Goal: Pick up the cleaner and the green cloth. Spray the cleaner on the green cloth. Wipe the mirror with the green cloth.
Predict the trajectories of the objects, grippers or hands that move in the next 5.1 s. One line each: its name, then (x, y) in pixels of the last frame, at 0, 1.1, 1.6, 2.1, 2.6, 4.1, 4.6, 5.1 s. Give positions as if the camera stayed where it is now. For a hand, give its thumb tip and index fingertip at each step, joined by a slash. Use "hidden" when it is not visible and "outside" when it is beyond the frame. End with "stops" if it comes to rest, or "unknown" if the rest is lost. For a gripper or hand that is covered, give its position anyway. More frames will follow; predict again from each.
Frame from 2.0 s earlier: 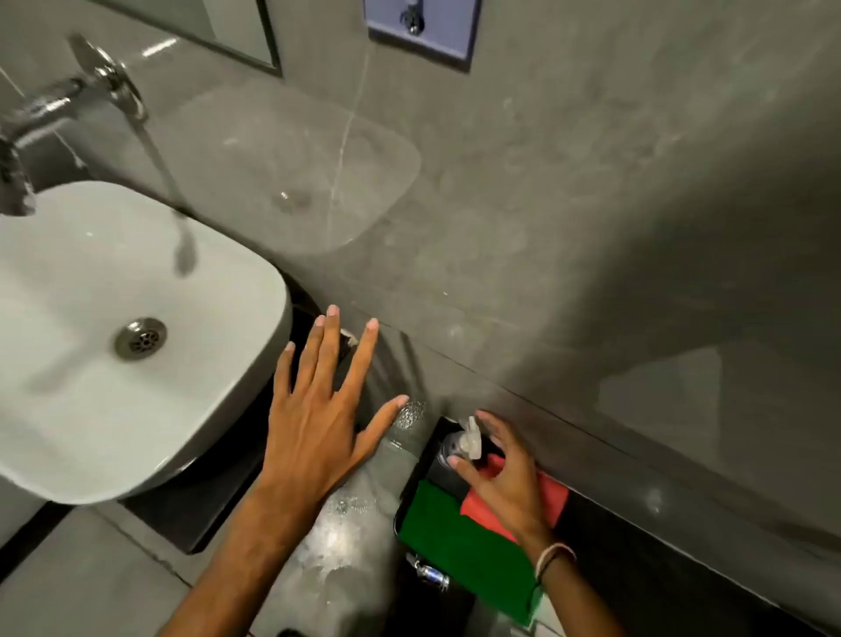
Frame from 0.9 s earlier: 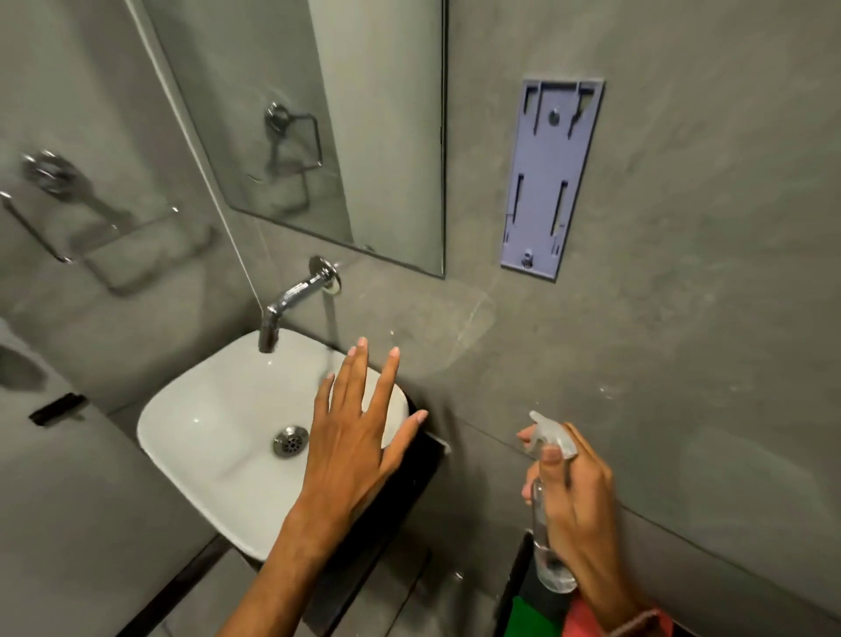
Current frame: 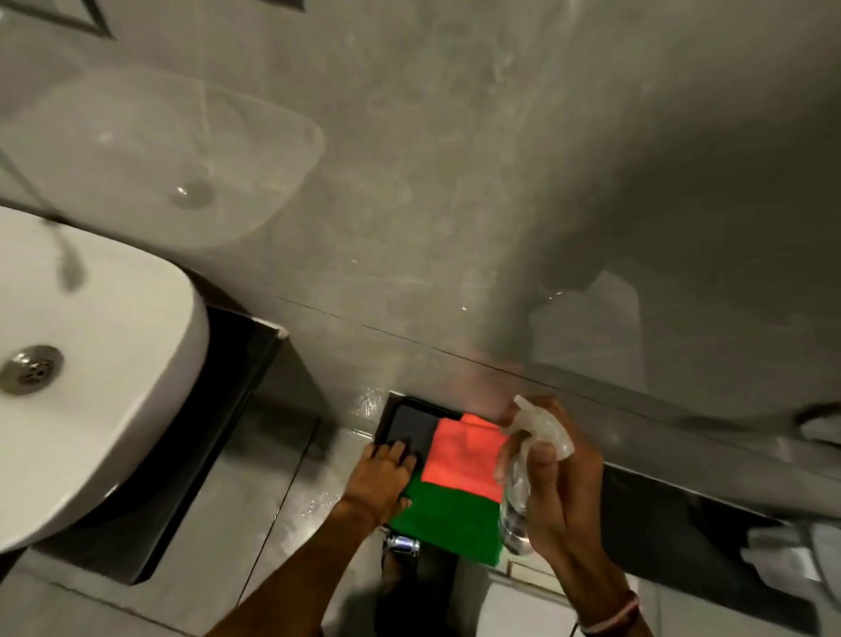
clear spray bottle: (523, 483) hidden hidden (335, 437) (440, 450) hidden hidden hidden
green cloth: (449, 521) hidden hidden hidden (131, 405) hidden hidden hidden

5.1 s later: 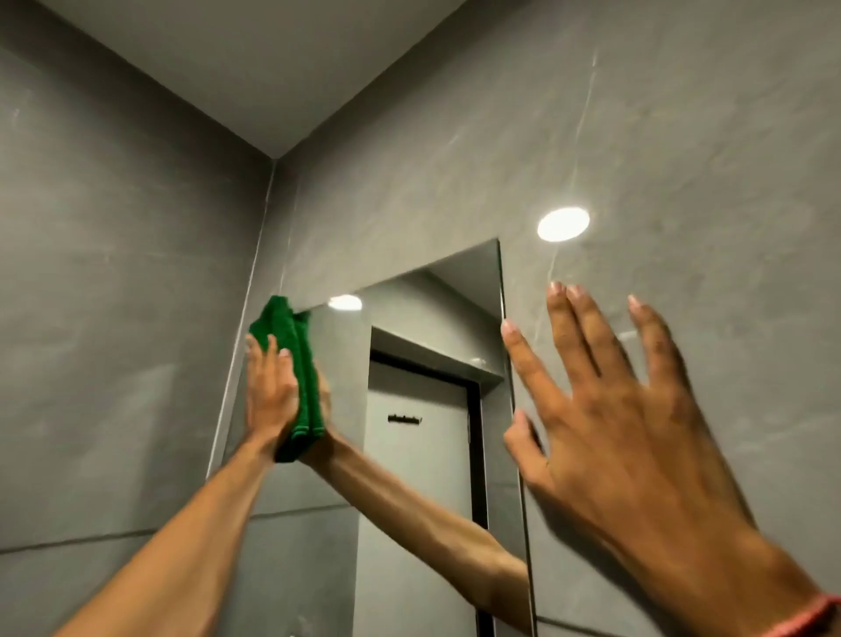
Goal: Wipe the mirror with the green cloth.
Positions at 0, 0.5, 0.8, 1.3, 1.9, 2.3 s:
green cloth: (289, 374) outside outside (459, 352) outside (439, 422)
left hand: (281, 351)/(266, 337) outside outside (467, 372)/(455, 314) outside (472, 405)/(416, 364)
right hand: (525, 413)/(531, 317) (515, 406)/(517, 311) (524, 419)/(528, 322) (540, 439)/(553, 337) (532, 436)/(547, 336) (593, 413)/(594, 340)

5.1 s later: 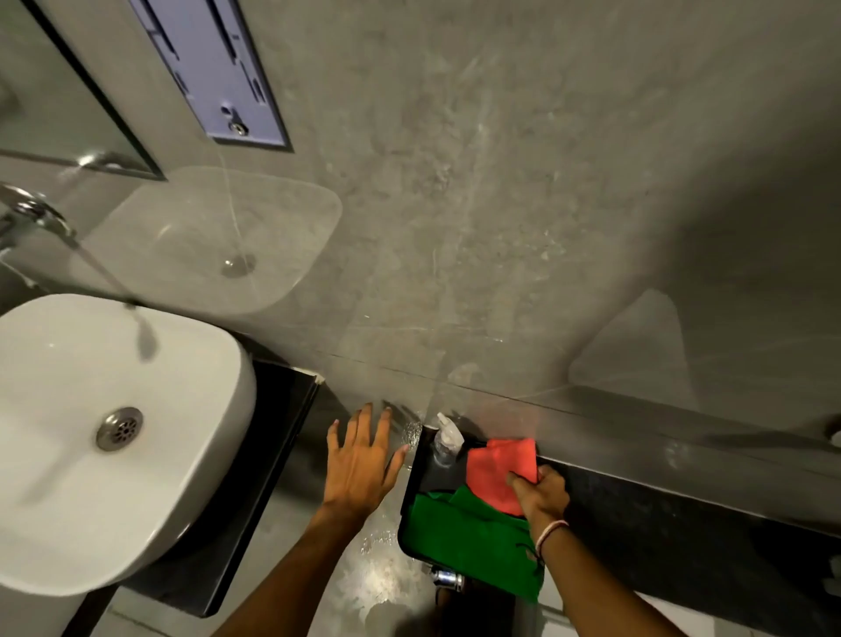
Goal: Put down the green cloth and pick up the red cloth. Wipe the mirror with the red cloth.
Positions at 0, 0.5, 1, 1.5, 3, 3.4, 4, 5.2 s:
red cloth: (501, 473) (459, 422) outside hidden hidden outside hidden hidden
left hand: (404, 444)/(382, 415) (383, 316)/(382, 341) unknown
right hand: (504, 481)/(520, 484) (486, 426)/(479, 368) unknown

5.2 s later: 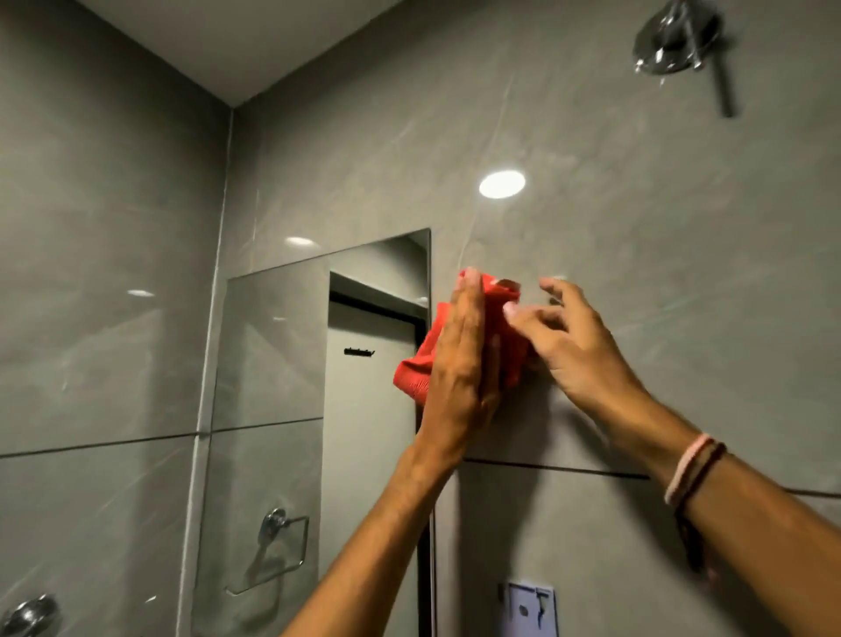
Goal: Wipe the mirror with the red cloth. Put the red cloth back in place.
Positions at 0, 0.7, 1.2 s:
red cloth: (460, 341) (808, 579) outside
left hand: (497, 332)/(468, 275) (732, 600)/(715, 562) outside
right hand: (507, 305)/(528, 281) outside outside

